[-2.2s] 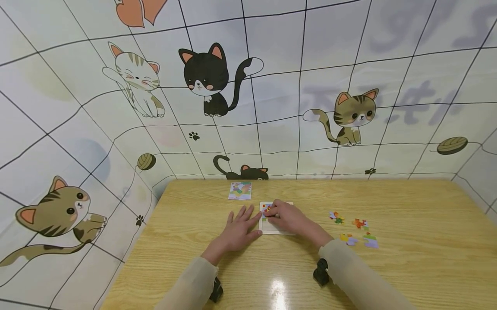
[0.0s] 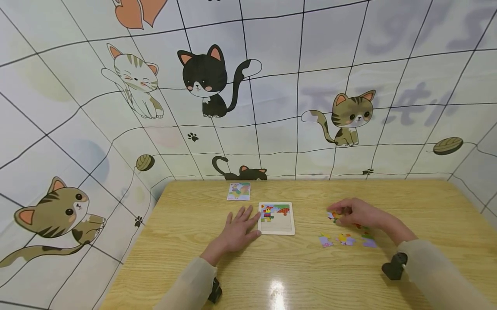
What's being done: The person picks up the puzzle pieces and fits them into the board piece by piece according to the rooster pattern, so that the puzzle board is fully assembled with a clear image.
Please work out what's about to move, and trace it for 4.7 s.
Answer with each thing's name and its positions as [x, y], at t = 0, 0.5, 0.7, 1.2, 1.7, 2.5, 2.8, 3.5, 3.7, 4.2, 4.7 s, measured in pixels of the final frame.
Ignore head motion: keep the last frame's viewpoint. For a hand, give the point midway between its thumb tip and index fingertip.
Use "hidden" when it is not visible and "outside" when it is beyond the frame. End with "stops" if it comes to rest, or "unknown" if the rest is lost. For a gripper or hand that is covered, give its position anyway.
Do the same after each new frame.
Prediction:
green and blue rooster-body puzzle piece: [334, 216] [334, 216] [335, 215] [340, 216] [312, 211] [274, 215] stops
right hand: [335, 216] [334, 218] [336, 218] [340, 213] [314, 206] [279, 213] stops

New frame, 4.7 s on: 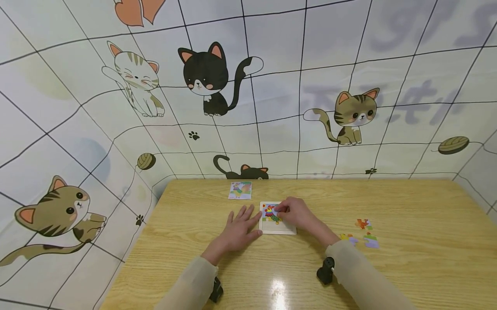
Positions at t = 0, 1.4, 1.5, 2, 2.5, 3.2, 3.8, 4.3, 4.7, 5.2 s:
orange rooster-tail puzzle piece: [363, 224] [363, 224] [363, 224] [363, 224] [363, 223] [362, 222] [360, 222] [331, 215] [304, 214] [286, 214]
right hand: [279, 214] [304, 210] [315, 208] [354, 214] [365, 220] [363, 223] [362, 224] [332, 214] [306, 213] [288, 213]

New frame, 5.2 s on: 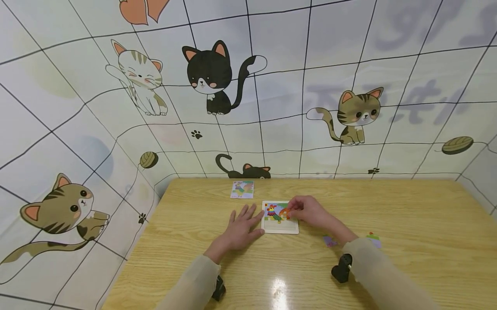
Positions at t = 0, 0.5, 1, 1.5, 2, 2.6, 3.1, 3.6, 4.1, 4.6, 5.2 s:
right hand: [290, 213] [289, 214] [289, 214] [288, 214] [292, 213] [302, 210] [325, 219] [334, 235] [331, 238] [331, 238] [328, 231]

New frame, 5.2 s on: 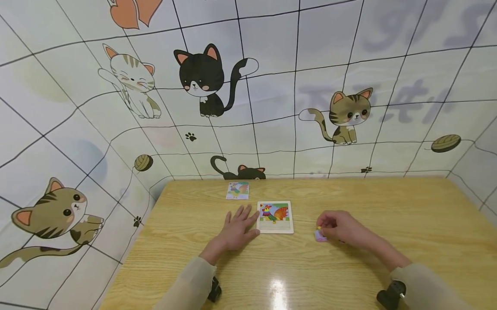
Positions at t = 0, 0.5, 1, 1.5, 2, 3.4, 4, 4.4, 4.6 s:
lavender corner puzzle piece with yellow tab: [320, 235] [289, 225] [267, 221] [264, 223] stops
right hand: [322, 230] [293, 220] [271, 217] [267, 220] [267, 222] [266, 223] [297, 216] [327, 221] [337, 227]

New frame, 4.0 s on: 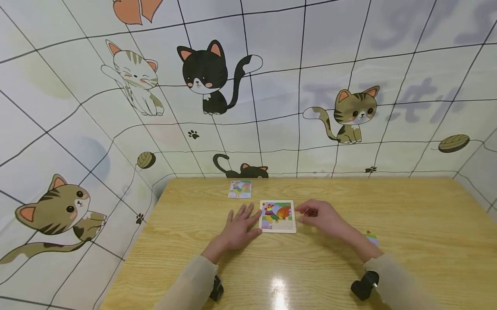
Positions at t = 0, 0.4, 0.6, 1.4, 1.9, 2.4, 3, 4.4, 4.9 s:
yellow and lavender puzzle piece: [347, 238] [347, 238] [347, 238] [347, 236] [347, 237] [340, 235] [298, 222] [276, 224] [275, 224]
right hand: [300, 215] [331, 221] [341, 227] [350, 237] [348, 238] [340, 234] [301, 220] [278, 223] [278, 224]

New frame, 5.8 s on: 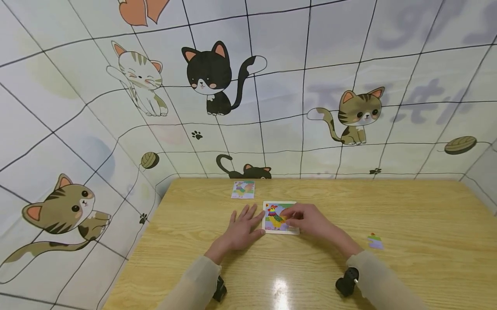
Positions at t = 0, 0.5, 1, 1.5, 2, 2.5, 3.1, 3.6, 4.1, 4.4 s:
green and lavender corner puzzle piece: [376, 242] [376, 242] [376, 242] [376, 241] [376, 242] [367, 243] [331, 236] [307, 228] [298, 224] [292, 225]
right hand: [288, 220] [335, 220] [374, 231] [375, 239] [376, 242] [369, 238] [332, 232] [309, 225] [299, 218] [293, 220]

